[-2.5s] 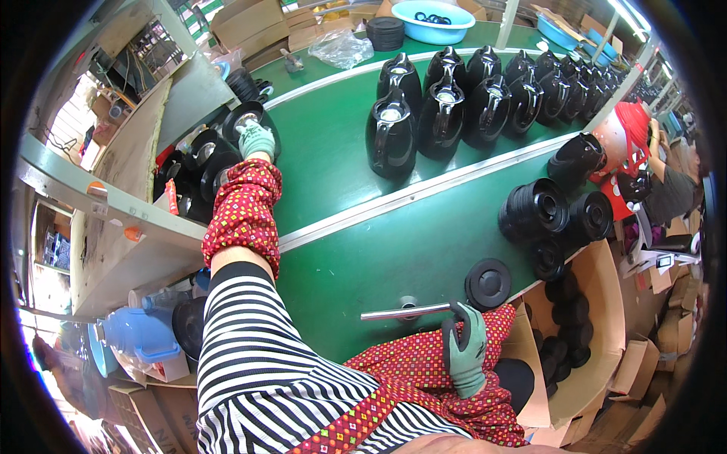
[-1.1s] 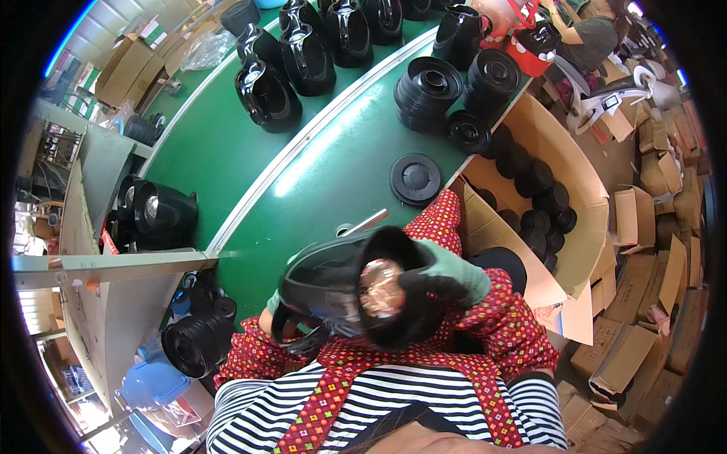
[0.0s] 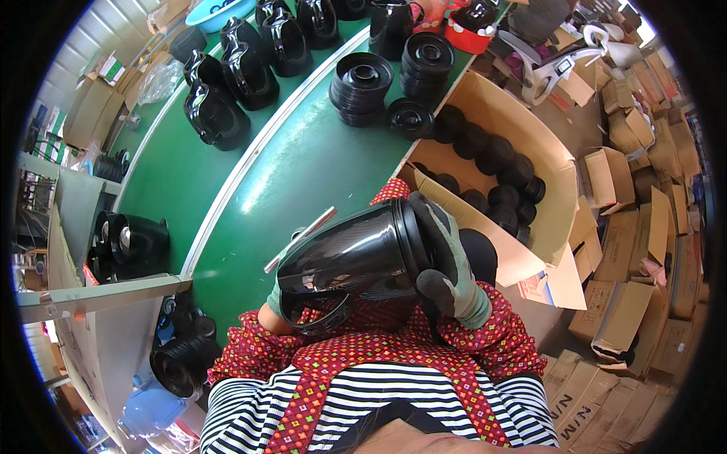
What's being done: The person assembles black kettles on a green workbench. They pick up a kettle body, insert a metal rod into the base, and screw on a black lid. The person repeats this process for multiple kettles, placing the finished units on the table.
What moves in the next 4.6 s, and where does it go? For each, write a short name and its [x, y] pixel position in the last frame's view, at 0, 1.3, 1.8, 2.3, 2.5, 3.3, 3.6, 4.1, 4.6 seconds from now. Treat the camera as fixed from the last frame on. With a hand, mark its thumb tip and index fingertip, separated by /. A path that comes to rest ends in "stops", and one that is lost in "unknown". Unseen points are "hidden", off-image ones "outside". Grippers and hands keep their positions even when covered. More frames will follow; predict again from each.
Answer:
glossy black kettle body: [346, 261] [406, 268] [399, 255] [408, 258] [400, 256] [421, 285] [437, 286] [428, 303] [441, 289]
round black base lid: [416, 245] [466, 259] [459, 258] [484, 263] [470, 257] hidden hidden [431, 259] [430, 261]
metal T-handle socket wrench: [301, 238] [301, 238] [301, 238] [301, 238] [301, 238] [301, 238] [301, 238] [303, 236] [368, 216]
left hand: [334, 273]/[339, 230] [348, 265]/[334, 217] [352, 237]/[349, 203] [353, 239]/[363, 221] [341, 220]/[345, 199] [380, 317]/[420, 271] [400, 327]/[425, 305] [296, 263]/[294, 217] [335, 250]/[349, 203]
right hand: [420, 281]/[417, 201] [471, 228]/[431, 212] [477, 220]/[439, 200] [476, 275]/[473, 212] [477, 241]/[453, 211] [441, 314]/[439, 263] [461, 218]/[439, 202] [452, 244]/[448, 241] [435, 251]/[429, 214]

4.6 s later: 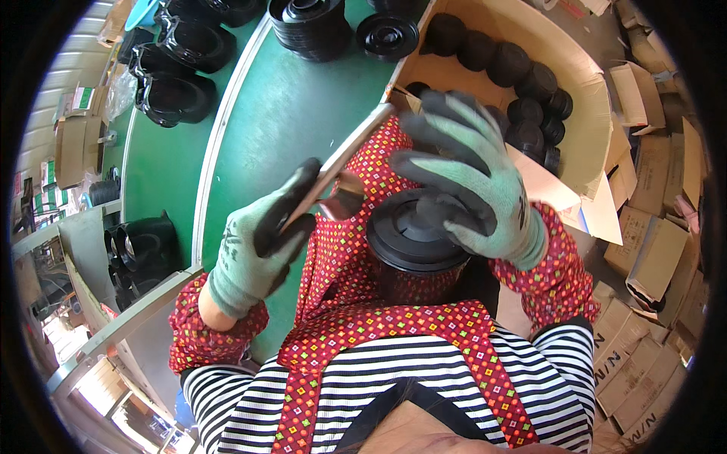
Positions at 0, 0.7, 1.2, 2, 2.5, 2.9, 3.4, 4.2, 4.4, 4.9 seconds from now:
round black base lid: [418, 229] [392, 222] [446, 255] [417, 248] [412, 247] [414, 245] [416, 235] [427, 207] [428, 205] [416, 196]
metal T-handle socket wrench: [338, 173] [423, 185] [419, 186] [400, 194] [403, 188] [422, 199] [371, 154] [264, 201] stops
left hand: [305, 224]/[309, 164] [508, 250]/[514, 194] [372, 347]/[397, 323] [403, 217]/[370, 148] [377, 234]/[396, 147] [392, 231]/[421, 159] [339, 167]/[351, 119] [370, 242]/[346, 165] [408, 254]/[407, 172] [386, 217]/[390, 164]
right hand: [425, 212]/[408, 164] [406, 205]/[378, 192] [423, 226]/[408, 192] [372, 223]/[363, 173] [386, 235]/[394, 172] [408, 237]/[436, 187] [434, 204]/[442, 125] [430, 244]/[428, 193] [473, 181]/[434, 176] [533, 175]/[473, 155]

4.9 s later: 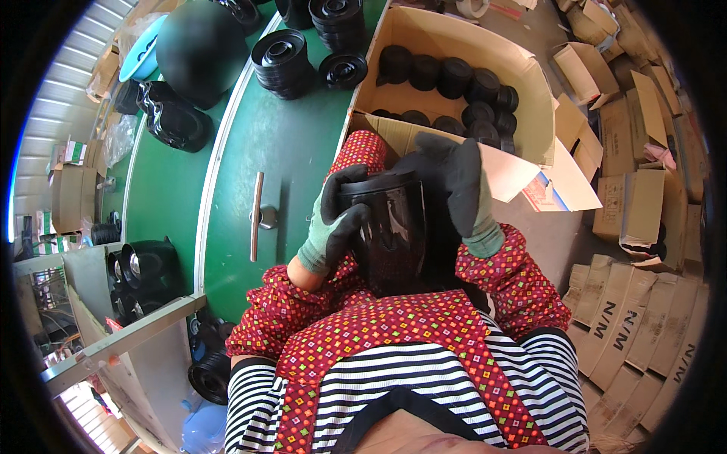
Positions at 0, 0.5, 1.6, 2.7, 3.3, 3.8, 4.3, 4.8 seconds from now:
glossy black kettle body: [389, 236] [378, 250] [385, 224] [393, 220] [365, 224] [410, 218] [391, 234] [392, 218]
round black base lid: [379, 182] [368, 202] [386, 189] [443, 161] [423, 180] [426, 161] [385, 188] [390, 176]
left hand: [359, 202]/[357, 166] [284, 181]/[296, 151] [251, 151]/[271, 119] [355, 275]/[332, 213] [335, 234]/[313, 197] [369, 286]/[358, 230] [347, 252]/[332, 205] [289, 167]/[306, 123]
right hand: [470, 142]/[421, 144] [416, 181]/[412, 146] [488, 149]/[447, 133] [425, 149]/[405, 147] [422, 155]/[395, 150] [425, 178]/[397, 141] [412, 140]/[387, 141] [479, 139]/[443, 114]

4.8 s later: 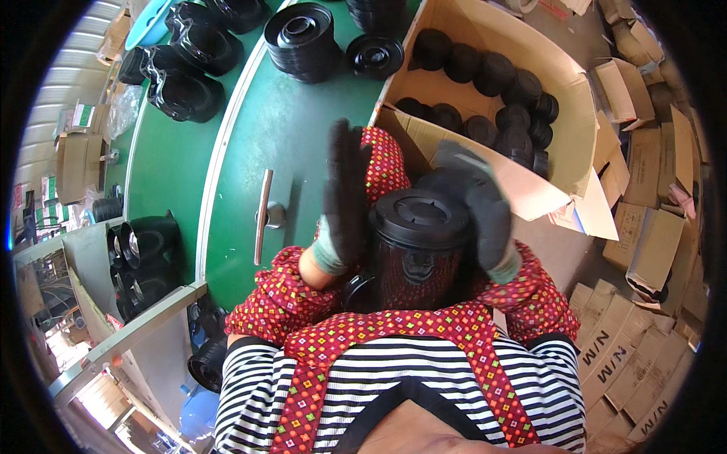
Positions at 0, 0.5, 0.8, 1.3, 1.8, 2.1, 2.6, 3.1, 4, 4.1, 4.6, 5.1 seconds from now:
glossy black kettle body: [416, 267] [411, 271] [415, 276] [416, 279] [427, 285] [442, 277] [436, 286] [442, 259] [344, 264] [329, 274] [302, 253] [291, 160]
round black base lid: [421, 217] [418, 221] [424, 227] [418, 229] [467, 246] [459, 227] [461, 238] [512, 227] [438, 210] [378, 75] [333, 136] [333, 136]
round black base lid: [375, 56] [375, 56] [375, 56] [375, 56] [375, 56] [375, 56] [375, 56] [375, 56] [375, 56] [375, 56] [384, 58] [400, 169]
left hand: [303, 179]/[327, 123] [284, 136]/[306, 97] [319, 137]/[345, 91] [340, 171]/[356, 116] [361, 300]/[357, 247] [369, 309]/[390, 294] [382, 167]/[393, 116] [344, 269]/[349, 214] [323, 233]/[351, 217] [299, 237]/[327, 229] [285, 229]/[307, 213] [320, 179]/[335, 158]
right hand: [525, 180]/[488, 136] [521, 236]/[495, 166] [475, 219]/[471, 163] [446, 216]/[418, 168] [461, 274]/[445, 193] [484, 246]/[459, 208] [499, 259]/[477, 192] [512, 225]/[490, 186] [380, 234]/[379, 81] [372, 108]/[394, 15] [389, 56]/[429, 47] [418, 149]/[410, 139]

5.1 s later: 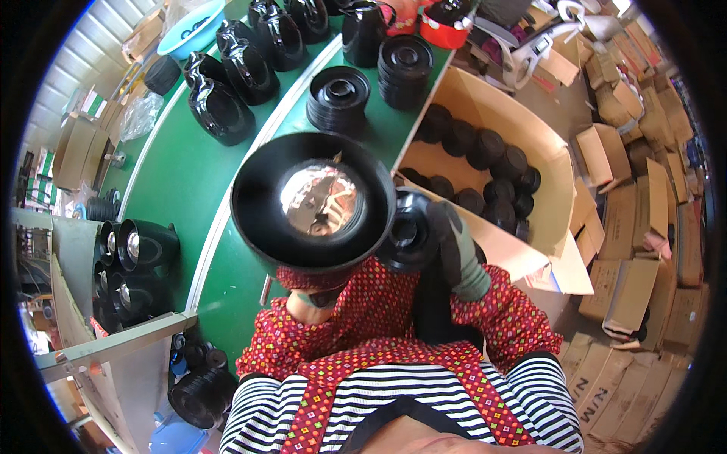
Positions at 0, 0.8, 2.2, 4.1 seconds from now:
glossy black kettle body: [314, 212] [347, 280] [380, 290] [381, 292]
round black base lid: [409, 232] [482, 287] [472, 304] [488, 313]
left hand: [335, 234]/[349, 216] [342, 285]/[356, 262] [359, 296]/[360, 265] [311, 261]/[332, 227]
right hand: [427, 216]/[420, 207] [470, 284]/[481, 226] [463, 315]/[454, 236] [498, 297]/[447, 245]

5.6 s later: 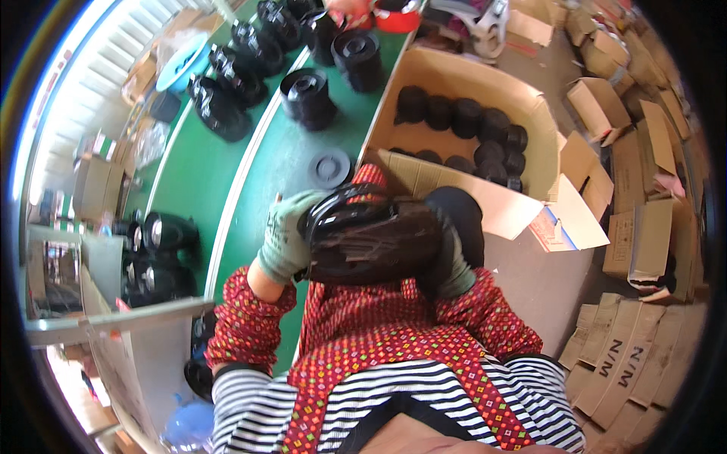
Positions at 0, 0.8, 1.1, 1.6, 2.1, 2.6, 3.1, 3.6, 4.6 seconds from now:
glossy black kettle body: [373, 238] [373, 251] [353, 240] [376, 230] [418, 216] [408, 218] [422, 223] [408, 273] hidden
round black base lid: [438, 238] [439, 244] [427, 234] [451, 229] [463, 215] [477, 200] [491, 184] [401, 229] hidden
metal T-handle socket wrench: [278, 199] [278, 199] [278, 199] [278, 199] [278, 199] [278, 199] [278, 199] [275, 235] hidden
left hand: [330, 231]/[333, 201] [341, 247]/[350, 204] [326, 236]/[334, 211] [331, 218]/[330, 196] [367, 271]/[338, 165] [389, 291]/[383, 227] [385, 275]/[394, 264] [280, 266]/[259, 230] [428, 247]/[445, 207]
right hand: [433, 210]/[404, 205] [431, 207]/[402, 203] [430, 268]/[423, 177] [453, 204]/[422, 187] [407, 212]/[395, 187] [430, 218]/[419, 187] [474, 224]/[473, 185] [378, 230]/[409, 217] [389, 201]/[376, 195]

